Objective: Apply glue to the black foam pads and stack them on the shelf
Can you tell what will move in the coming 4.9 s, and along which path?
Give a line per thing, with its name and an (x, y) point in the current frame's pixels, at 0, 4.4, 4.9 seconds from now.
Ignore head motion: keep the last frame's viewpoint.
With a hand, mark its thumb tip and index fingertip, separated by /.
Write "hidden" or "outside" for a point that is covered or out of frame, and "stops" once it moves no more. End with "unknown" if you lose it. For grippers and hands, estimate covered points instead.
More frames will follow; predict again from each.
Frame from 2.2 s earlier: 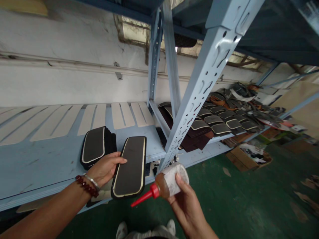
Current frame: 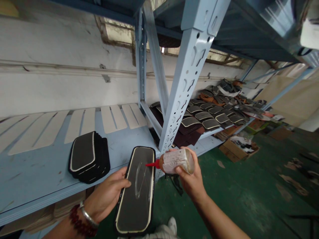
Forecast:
glue bottle with red nozzle: (174, 161) (158, 208) (144, 201)
right hand: (176, 167)/(184, 150) (157, 207)/(164, 201) (144, 199)/(153, 195)

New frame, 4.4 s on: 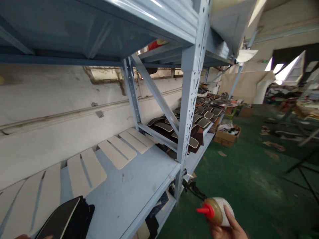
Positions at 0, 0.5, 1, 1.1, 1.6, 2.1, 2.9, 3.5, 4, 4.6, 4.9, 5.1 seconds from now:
glue bottle with red nozzle: (217, 211) (204, 211) (209, 176) (207, 171) (202, 179) (201, 184) (209, 198) (219, 189) (214, 204) (200, 230) outside outside
black foam pad with white border: hidden hidden (114, 216) (123, 224) outside outside (123, 238) (135, 227) (137, 234) outside (130, 236) (131, 225)
right hand: (218, 209)/(216, 203) (205, 207)/(206, 202) (213, 171)/(209, 164) (215, 166)/(208, 158) (210, 175)/(202, 161) (209, 181)/(202, 167) (219, 197)/(208, 178) (225, 186)/(222, 178) (222, 202)/(218, 192) (210, 232)/(202, 206) outside/(198, 213) outside/(198, 217)

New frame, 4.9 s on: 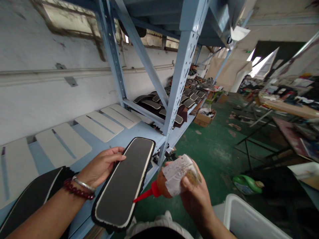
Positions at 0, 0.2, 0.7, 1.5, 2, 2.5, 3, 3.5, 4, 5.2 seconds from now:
glue bottle with red nozzle: (175, 177) (174, 179) (195, 162) (179, 167) (158, 171) (166, 167) (167, 170) (201, 137) (200, 139) (186, 160)
black foam pad with white border: (125, 181) (124, 175) (135, 162) (134, 149) (146, 148) (145, 155) (143, 162) (140, 169) stops
left hand: (129, 159)/(129, 152) (124, 156)/(122, 150) (122, 158)/(124, 148) (122, 154)/(121, 145) (148, 156)/(151, 153) unknown
right hand: (184, 179)/(182, 159) (184, 182)/(182, 161) (202, 164)/(203, 149) (186, 161)/(182, 158) (168, 166)/(160, 161) (174, 161)/(166, 158) (173, 162)/(164, 158) (207, 135)/(205, 128) (206, 137)/(205, 133) (193, 158)/(190, 148)

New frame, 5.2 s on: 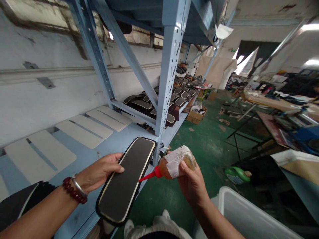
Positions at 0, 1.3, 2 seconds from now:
glue bottle with red nozzle: (175, 163) (174, 147) (174, 147)
black foam pad with white border: (127, 179) (138, 175) (139, 176)
left hand: (127, 171)/(133, 161) (135, 172)/(138, 163) (135, 173)/(137, 162)
right hand: (183, 162)/(180, 150) (179, 144)/(179, 141) (176, 152)/(182, 139)

